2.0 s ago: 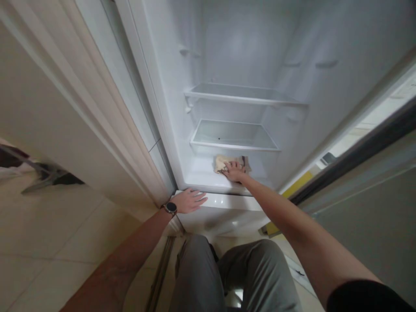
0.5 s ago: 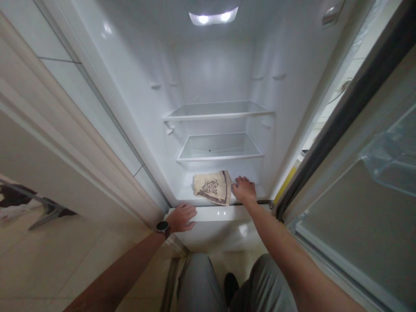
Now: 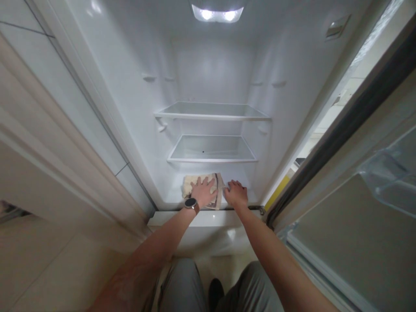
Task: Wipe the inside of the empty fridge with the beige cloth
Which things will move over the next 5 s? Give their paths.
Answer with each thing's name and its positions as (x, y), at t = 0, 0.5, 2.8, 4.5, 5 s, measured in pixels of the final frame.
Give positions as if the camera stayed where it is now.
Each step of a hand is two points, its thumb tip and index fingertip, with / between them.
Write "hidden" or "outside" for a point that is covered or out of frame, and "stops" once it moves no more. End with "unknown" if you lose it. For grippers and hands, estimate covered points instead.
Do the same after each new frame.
beige patterned cloth: (202, 190) (190, 188) (195, 173) hidden hidden
left hand: (217, 190)/(214, 179) (193, 191)/(195, 183) (207, 176)/(199, 167) unknown

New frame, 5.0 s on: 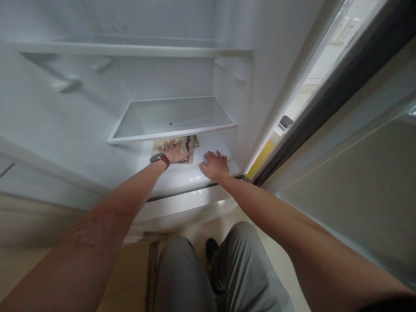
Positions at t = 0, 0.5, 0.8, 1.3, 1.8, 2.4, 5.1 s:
beige patterned cloth: hidden (180, 154) (183, 150) (185, 132) (191, 140) (199, 150) (211, 148)
right hand: (204, 163)/(205, 159) (197, 185)/(195, 180) (198, 185)/(187, 183) (198, 187)/(187, 184) (197, 187)/(187, 183) (198, 184)/(188, 183) (200, 186)/(196, 186)

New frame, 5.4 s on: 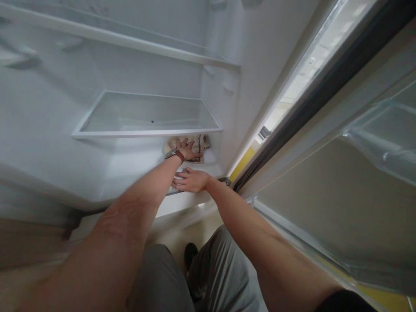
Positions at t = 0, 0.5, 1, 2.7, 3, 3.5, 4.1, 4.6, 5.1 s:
beige patterned cloth: (187, 148) (140, 148) (138, 149) (143, 171) (142, 177) (150, 212) (167, 295) outside (203, 292)
left hand: (202, 155)/(193, 141) (163, 150)/(148, 140) (158, 151)/(145, 141) (163, 184)/(150, 162) (146, 196)/(148, 168) unknown
right hand: (180, 187)/(171, 186) (179, 187)/(169, 186) (179, 188)/(169, 185) (178, 191)/(168, 186) (191, 274)/(176, 269) unknown

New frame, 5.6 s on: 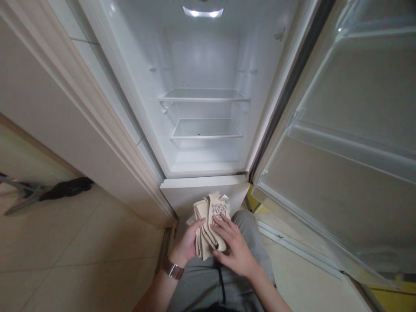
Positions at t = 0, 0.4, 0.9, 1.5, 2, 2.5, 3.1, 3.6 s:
beige patterned cloth: (211, 224) (215, 224) (215, 223) (222, 238) (218, 238) (205, 220) (218, 170) (240, 127)
left hand: (207, 219)/(214, 216) (217, 226)/(219, 221) (213, 220)/(218, 217) (214, 227)/(223, 228) (212, 224)/(215, 219) (199, 209)/(202, 205) (189, 167)/(190, 163) (190, 163)/(193, 157)
right hand: (213, 251)/(209, 227) (226, 219)/(225, 219) (214, 232)/(211, 226) (229, 224)/(228, 218) (225, 223)/(226, 214) (218, 209)/(215, 204) (220, 167)/(224, 163) (235, 125)/(244, 120)

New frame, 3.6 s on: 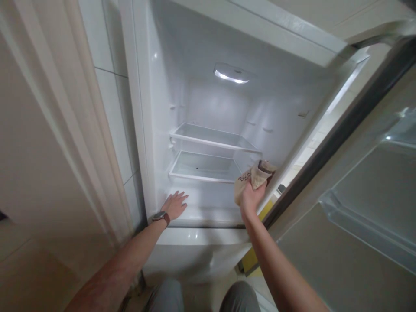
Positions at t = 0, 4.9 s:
beige patterned cloth: (254, 180) (216, 172)
right hand: (250, 179)/(258, 173) (208, 181)/(211, 171)

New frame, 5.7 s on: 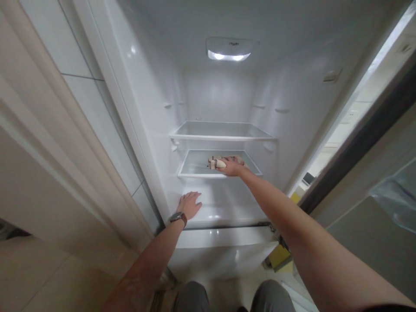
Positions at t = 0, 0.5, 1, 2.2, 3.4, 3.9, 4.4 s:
beige patterned cloth: (225, 163) (223, 158) (222, 154) (219, 157) (207, 162) (204, 158) (202, 155)

